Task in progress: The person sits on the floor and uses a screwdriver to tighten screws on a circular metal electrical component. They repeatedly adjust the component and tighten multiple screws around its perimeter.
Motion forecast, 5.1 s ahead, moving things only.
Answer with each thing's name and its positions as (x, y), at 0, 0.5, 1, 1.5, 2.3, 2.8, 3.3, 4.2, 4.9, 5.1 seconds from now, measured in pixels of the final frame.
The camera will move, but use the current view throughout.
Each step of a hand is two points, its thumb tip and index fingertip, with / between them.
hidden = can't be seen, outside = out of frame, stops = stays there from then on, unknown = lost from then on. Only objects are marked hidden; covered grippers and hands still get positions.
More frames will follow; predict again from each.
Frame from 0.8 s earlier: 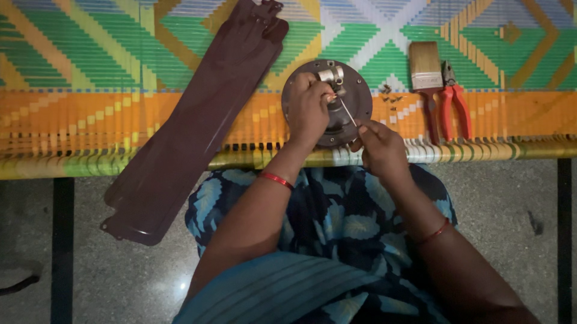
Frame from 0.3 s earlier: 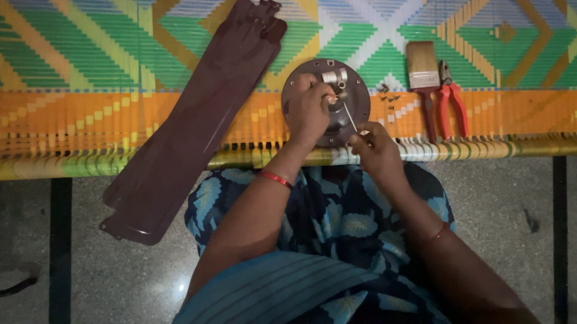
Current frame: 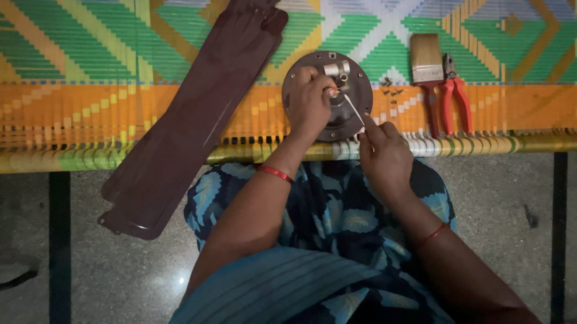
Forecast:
black-handled screwdriver: (365, 126) (361, 121) (360, 120) (360, 117) (359, 117) (359, 115) (360, 117) (361, 128) stops
right hand: (362, 135)/(365, 116) (361, 135)/(363, 114) (360, 134)/(362, 113) (364, 128)/(361, 110) (360, 128)/(362, 114) (357, 124)/(360, 111) (361, 116)/(357, 113) (360, 132)/(362, 124) (362, 129)/(362, 119) (363, 128)/(363, 118)

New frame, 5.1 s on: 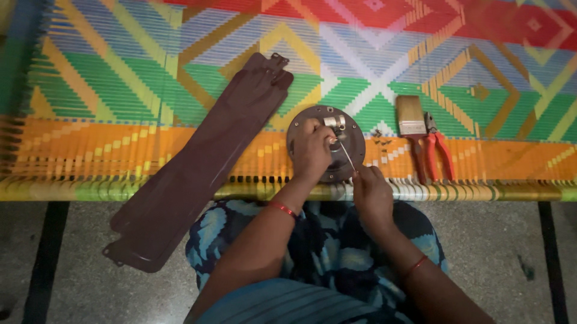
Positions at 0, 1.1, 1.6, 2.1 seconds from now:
black-handled screwdriver: (356, 172) (357, 164) (356, 166) (390, 198)
left hand: (330, 138)/(331, 138) (328, 135)/(329, 134) (328, 135)/(330, 135) (331, 138)/(328, 124)
right hand: (357, 174)/(356, 166) (360, 159)/(353, 164) (365, 163)/(354, 166) (393, 191)/(382, 193)

